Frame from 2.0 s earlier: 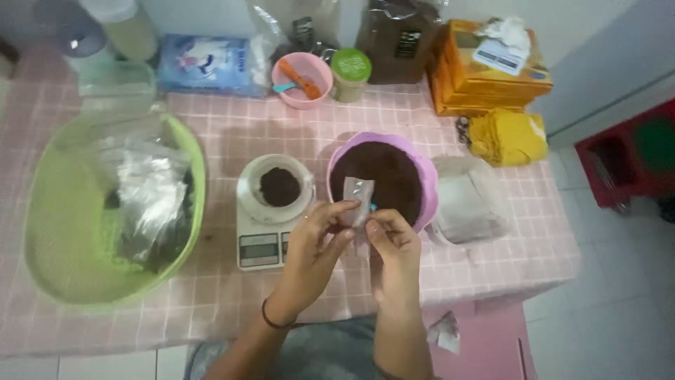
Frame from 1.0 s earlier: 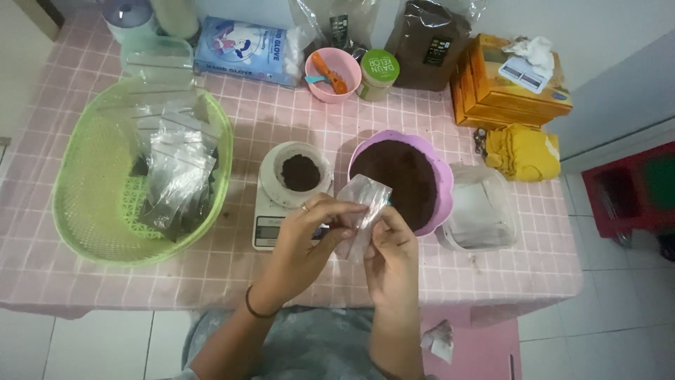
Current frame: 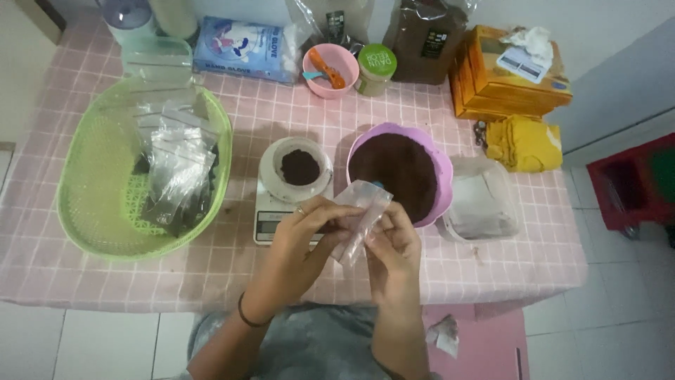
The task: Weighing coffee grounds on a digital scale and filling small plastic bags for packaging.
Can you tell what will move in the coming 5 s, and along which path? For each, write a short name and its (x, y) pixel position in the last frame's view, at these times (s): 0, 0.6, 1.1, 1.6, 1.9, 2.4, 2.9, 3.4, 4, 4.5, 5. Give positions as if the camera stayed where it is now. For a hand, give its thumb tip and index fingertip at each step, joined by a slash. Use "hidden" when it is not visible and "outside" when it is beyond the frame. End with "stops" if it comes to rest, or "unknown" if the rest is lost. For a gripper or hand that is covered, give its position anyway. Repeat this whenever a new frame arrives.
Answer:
small clear zip bag: (360, 218) (328, 204) (313, 190) (330, 194) (323, 196) (326, 217) (326, 226) (299, 213) (247, 207) (254, 203) (264, 202)
teal plastic spoon: hidden (389, 204) (389, 204) (389, 204) (389, 204) (389, 204) (389, 204) (389, 204) (403, 184) (342, 164) (307, 180)
left hand: (345, 233)/(362, 209) (319, 219)/(317, 205) (303, 216)/(307, 206) (301, 206)/(273, 155) (282, 188)/(249, 152) (334, 248)/(338, 185) (328, 231)/(343, 200) (305, 227)/(306, 191) (270, 199)/(263, 176) (251, 202)/(253, 172) (271, 193)/(268, 169)
right hand: (367, 232)/(373, 209) (334, 222)/(338, 209) (339, 214)/(333, 197) (349, 215)/(358, 198) (361, 221)/(367, 204) (335, 218)/(343, 203) (320, 221)/(323, 210) (371, 211)/(384, 199) (419, 179)/(422, 178) (358, 184)/(366, 185) (321, 189)/(324, 190)

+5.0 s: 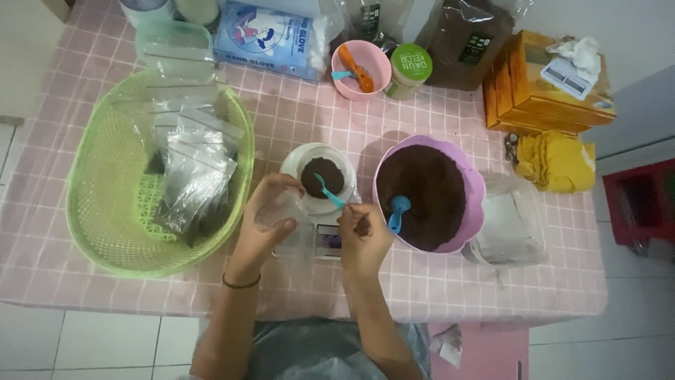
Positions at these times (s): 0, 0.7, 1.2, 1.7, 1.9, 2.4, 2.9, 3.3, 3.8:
small clear zip bag: (289, 225) (307, 202) (298, 198) (284, 202) (282, 202) (282, 203) (302, 198) (299, 199) (273, 202)
teal plastic spoon: (331, 195) (354, 199) (345, 201) (344, 190) (343, 195) (351, 192) (361, 201) (328, 209) (330, 194)
left hand: (298, 218)/(294, 186) (318, 214)/(297, 177) (311, 209)/(292, 175) (309, 203)/(288, 173) (304, 203)/(278, 172) (310, 204)/(278, 177) (310, 210)/(292, 183) (309, 209)/(289, 181) (298, 196)/(280, 174)
right hand: (346, 206)/(349, 207) (382, 213)/(387, 216) (369, 227)/(372, 229) (353, 208)/(351, 211) (354, 209)/(355, 210) (373, 205)/(375, 206) (388, 223)/(394, 226) (342, 243)/(349, 245) (348, 209)/(346, 212)

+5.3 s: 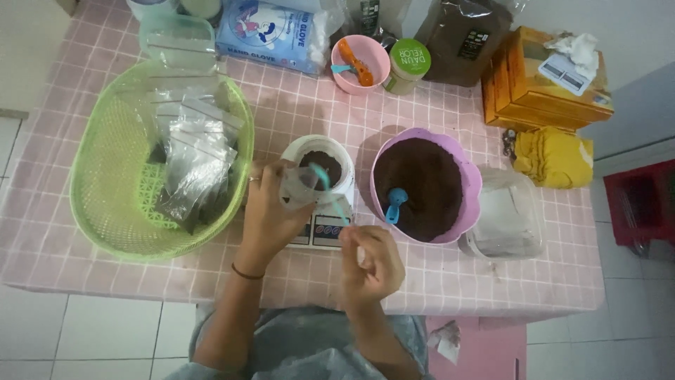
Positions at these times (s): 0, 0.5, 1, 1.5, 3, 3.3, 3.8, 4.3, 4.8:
small clear zip bag: (298, 189) (271, 198) (277, 191) (310, 188) (276, 193) (292, 186) (301, 190) (270, 192) (272, 200)
teal plastic spoon: (333, 197) (335, 191) (348, 192) (344, 199) (345, 191) (351, 195) (318, 202) (333, 189) (328, 195)
left hand: (312, 202)/(292, 166) (286, 183)/(274, 162) (299, 193)/(276, 168) (314, 205)/(302, 165) (293, 191)/(286, 166) (303, 192)/(283, 166) (315, 196)/(296, 172) (296, 188)/(279, 179) (296, 190)/(281, 168)
right hand: (343, 230)/(349, 234) (347, 206)/(349, 209) (367, 203)/(374, 207) (370, 212)/(376, 218) (364, 202)/(372, 207) (381, 212)/(389, 218) (340, 228)/(343, 229) (343, 208)/(346, 209) (343, 211)/(353, 215)

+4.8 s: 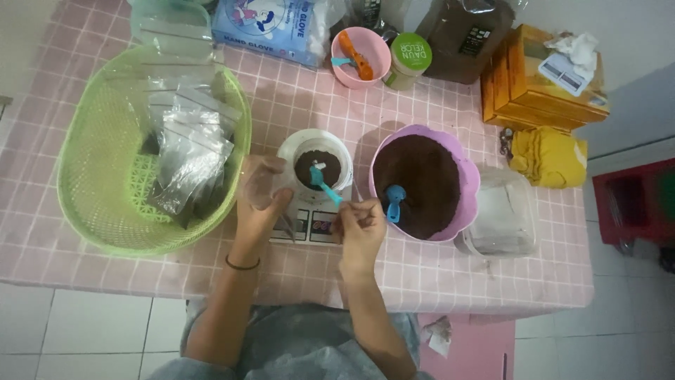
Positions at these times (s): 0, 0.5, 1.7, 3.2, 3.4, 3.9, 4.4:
small clear zip bag: (270, 193) (295, 185) (281, 188) (310, 187) (308, 189) (274, 195) (277, 193)
teal plastic spoon: (327, 189) (354, 188) (340, 182) (347, 201) (333, 203) (341, 181) (328, 193)
left hand: (295, 183)/(280, 160) (316, 198)/(292, 171) (303, 183)/(290, 161) (321, 202)/(308, 168) (322, 202)/(308, 167) (293, 184)/(278, 164) (281, 186)/(275, 165)
right hand: (342, 206)/(352, 210) (380, 212)/(391, 221) (342, 199)/(342, 205) (370, 221)/(381, 227) (341, 233)/(347, 237) (348, 203)/(348, 208) (344, 210)/(353, 217)

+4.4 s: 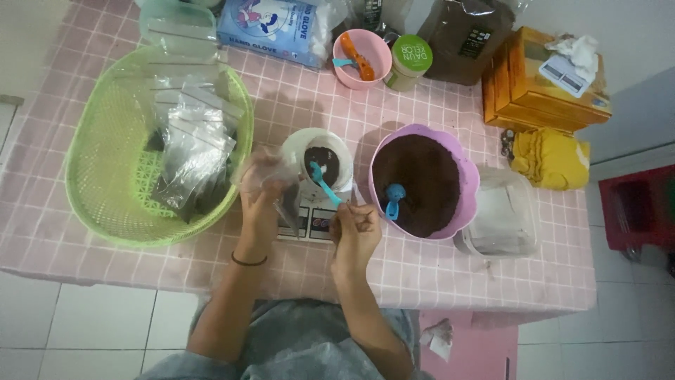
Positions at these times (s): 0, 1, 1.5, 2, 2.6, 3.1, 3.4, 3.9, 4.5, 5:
small clear zip bag: (276, 188) (296, 182) (299, 184) (272, 183) (272, 187) (274, 185) (284, 185) (303, 184) (290, 179) (278, 175)
teal plastic spoon: (327, 189) (349, 194) (316, 197) (341, 171) (322, 188) (330, 184) (347, 184) (342, 196) (349, 171) (312, 143)
left hand: (280, 180)/(274, 161) (310, 194)/(288, 164) (309, 193)/(294, 163) (297, 176)/(280, 169) (294, 173)/(269, 157) (301, 182)/(277, 160) (312, 190)/(288, 160) (327, 193)/(304, 157) (317, 186)/(298, 161) (304, 170)/(296, 152)
right hand: (342, 206)/(351, 213) (373, 212)/(385, 222) (329, 226)/(336, 228) (348, 191)/(351, 194) (330, 200)/(337, 208) (346, 201)/(352, 212) (369, 206)/(372, 217) (366, 220)/(376, 225) (366, 186)/(373, 194) (345, 131)/(331, 136)

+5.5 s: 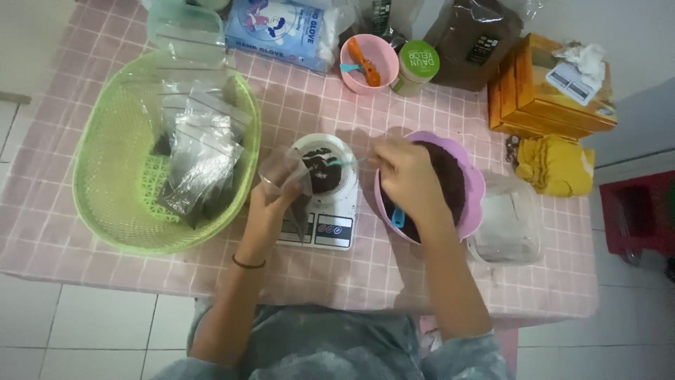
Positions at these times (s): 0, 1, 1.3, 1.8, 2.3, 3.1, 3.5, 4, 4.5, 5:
small clear zip bag: (287, 187) (295, 188) (297, 186) (306, 186) (291, 185) (281, 192) (284, 192) (308, 192) (321, 195) (297, 191)
teal plastic spoon: (347, 161) (362, 184) (367, 187) (320, 204) (355, 177) (325, 201) (326, 199) (357, 206) (346, 220) (361, 188)
left hand: (303, 182)/(301, 162) (320, 191)/(302, 171) (325, 190)/(298, 168) (318, 199)/(294, 166) (310, 189)/(288, 163) (301, 179)/(278, 160) (304, 181)/(285, 167) (327, 201)/(303, 169) (334, 208)/(320, 176) (323, 189)/(305, 170)
right hand: (379, 160)/(370, 162) (384, 200)/(388, 195) (400, 211)/(406, 208) (337, 228)/(329, 210) (376, 199)/(372, 197) (331, 227)/(337, 224) (333, 226)/(337, 226) (366, 239)/(375, 242) (353, 252)/(360, 263) (367, 200)/(371, 204)

